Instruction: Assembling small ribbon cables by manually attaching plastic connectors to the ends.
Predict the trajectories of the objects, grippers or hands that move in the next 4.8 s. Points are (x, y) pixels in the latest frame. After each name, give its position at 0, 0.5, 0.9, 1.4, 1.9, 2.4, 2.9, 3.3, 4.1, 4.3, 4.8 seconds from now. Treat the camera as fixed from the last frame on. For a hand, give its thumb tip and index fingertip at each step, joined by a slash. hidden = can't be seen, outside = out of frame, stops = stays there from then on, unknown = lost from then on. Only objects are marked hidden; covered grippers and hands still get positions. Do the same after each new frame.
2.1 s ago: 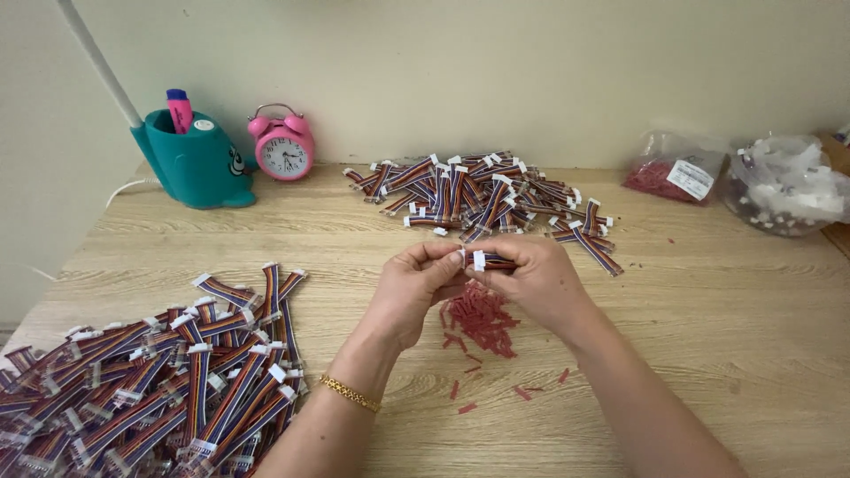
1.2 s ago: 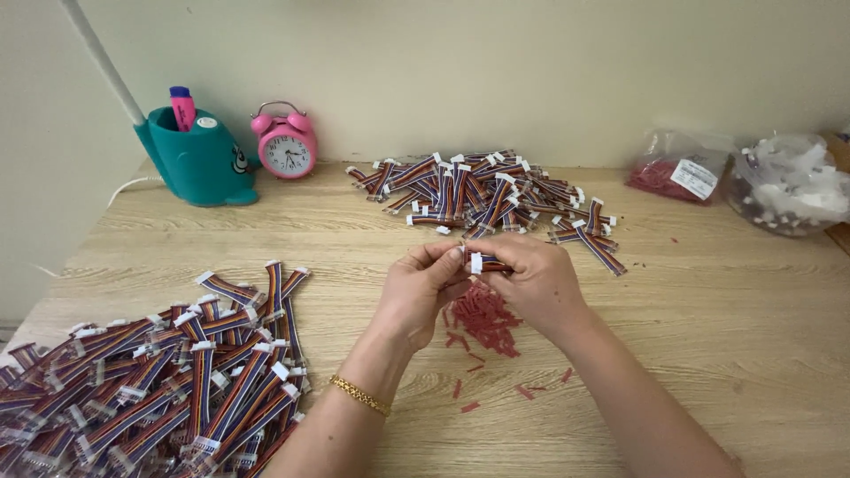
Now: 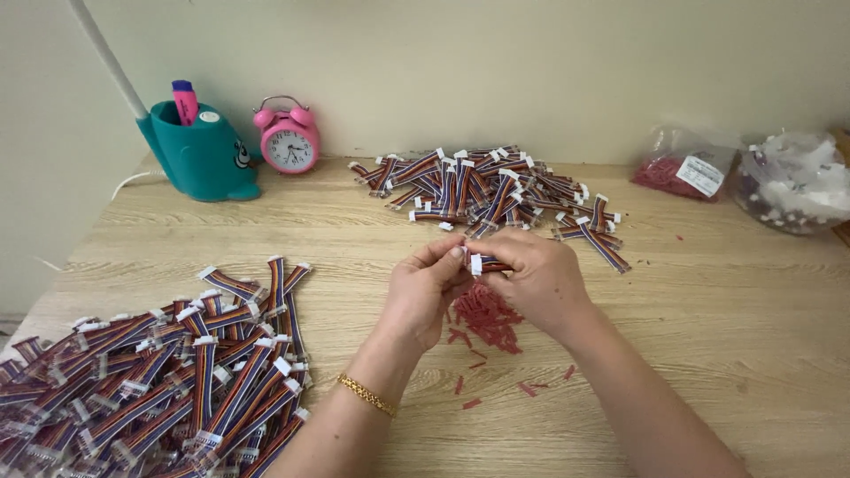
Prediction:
striped ribbon cable with white connector: (486, 255) (509, 246) (505, 252) (508, 252) (511, 252) (509, 251) (503, 255) (463, 248) (289, 320) (236, 342) (236, 342)
folded ribbon cable with white connector: (490, 266) (482, 261) (480, 264) (479, 266) (477, 266) (476, 268) (484, 261) (478, 250) (444, 207) (458, 187) (480, 195)
left hand: (461, 250)/(462, 241) (460, 250)/(459, 238) (452, 250)/(457, 237) (462, 255)/(469, 244) (459, 252)/(466, 243) (459, 253)/(466, 242) (463, 254)/(470, 242) (436, 238)/(445, 224) (312, 219)/(308, 214) (368, 230)/(370, 224) (397, 247)/(400, 239)
right hand: (489, 271)/(469, 243) (471, 275)/(466, 239) (479, 264)/(483, 262) (481, 263)/(484, 271) (481, 265)/(482, 272) (479, 269)/(479, 274) (491, 260)/(489, 267) (483, 255)/(478, 255) (444, 222)/(442, 205) (446, 209)/(454, 200) (470, 217)/(486, 217)

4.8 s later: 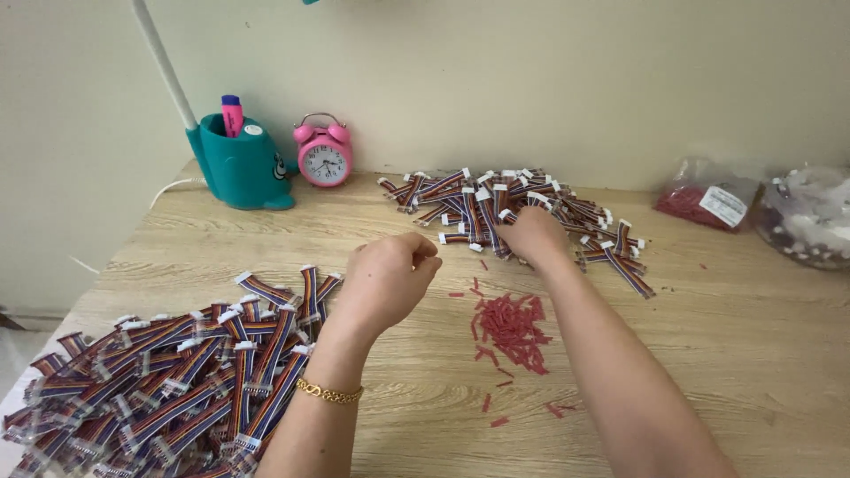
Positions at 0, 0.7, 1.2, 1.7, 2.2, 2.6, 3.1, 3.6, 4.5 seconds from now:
folded ribbon cable with white connector: (509, 216) (559, 225) (554, 255) (566, 238) (571, 234) (585, 260) (632, 383) (619, 377) (528, 275)
striped ribbon cable with white connector: hidden hidden (504, 272) (505, 264) (510, 264) (504, 255) (498, 254) (507, 265) (499, 275)
left hand: (434, 264)/(436, 257) (450, 259)/(446, 239) (470, 269)/(474, 260) (469, 258)/(470, 247) (479, 271)/(480, 265) (471, 267)/(472, 259) (469, 259)/(470, 252) (472, 261)/(474, 252) (493, 262)/(496, 269)
right hand: (499, 237)/(513, 238) (551, 238)/(555, 230) (535, 260)/(530, 261) (535, 269)/(537, 246) (539, 253)/(542, 239) (557, 279)/(555, 263) (627, 390)/(615, 381) (635, 376)/(610, 365) (520, 269)/(498, 260)

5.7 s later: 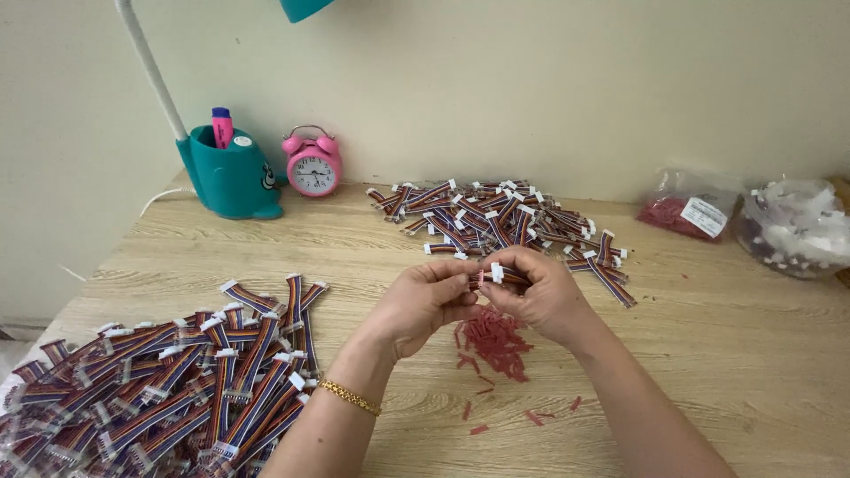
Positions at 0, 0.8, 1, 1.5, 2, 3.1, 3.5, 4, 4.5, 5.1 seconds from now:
left hand: (472, 275)/(480, 266) (468, 288)/(464, 263) (469, 287)/(463, 261) (470, 284)/(466, 260) (467, 278)/(467, 262) stops

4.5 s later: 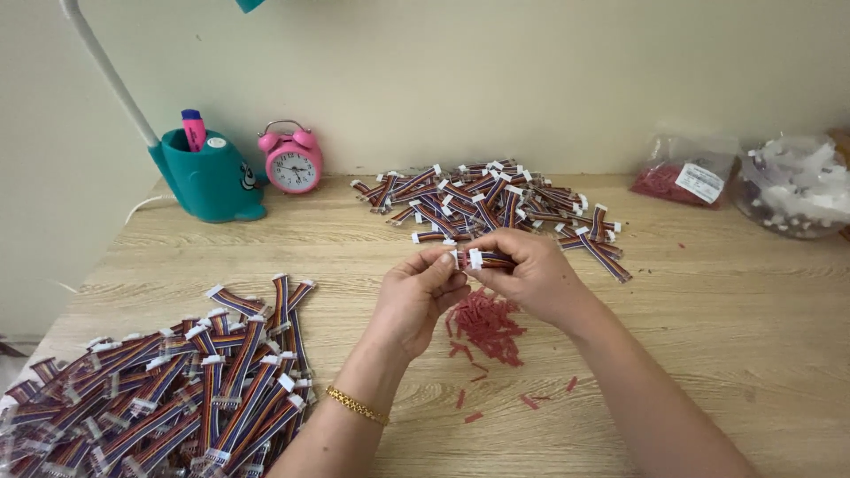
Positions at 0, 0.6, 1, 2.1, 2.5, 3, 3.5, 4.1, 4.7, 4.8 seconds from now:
folded ribbon cable with white connector: (490, 260) (489, 263) (491, 265) (474, 271) (472, 273) (476, 270) (466, 277) (527, 228) (511, 236) (514, 238)
striped ribbon cable with white connector: (466, 259) (467, 261) (469, 261) (491, 268) (492, 267) (483, 261) (503, 262) (325, 264) (255, 328) (255, 328)
left hand: (450, 257)/(455, 254) (455, 258)/(457, 254) (459, 259)/(461, 256) (454, 266)/(459, 262) (457, 269)/(461, 263) (447, 262)/(452, 258) (451, 263)/(455, 257) (287, 232)/(296, 221) (374, 250)/(376, 232) (412, 263)/(411, 242)
right hand: (475, 273)/(467, 251) (474, 274)/(467, 249) (473, 274)/(465, 253) (478, 270)/(479, 274) (474, 268)/(475, 276) (481, 269)/(484, 274) (470, 272)/(471, 280) (515, 242)/(517, 222) (498, 253)/(513, 244) (503, 256)/(517, 248)

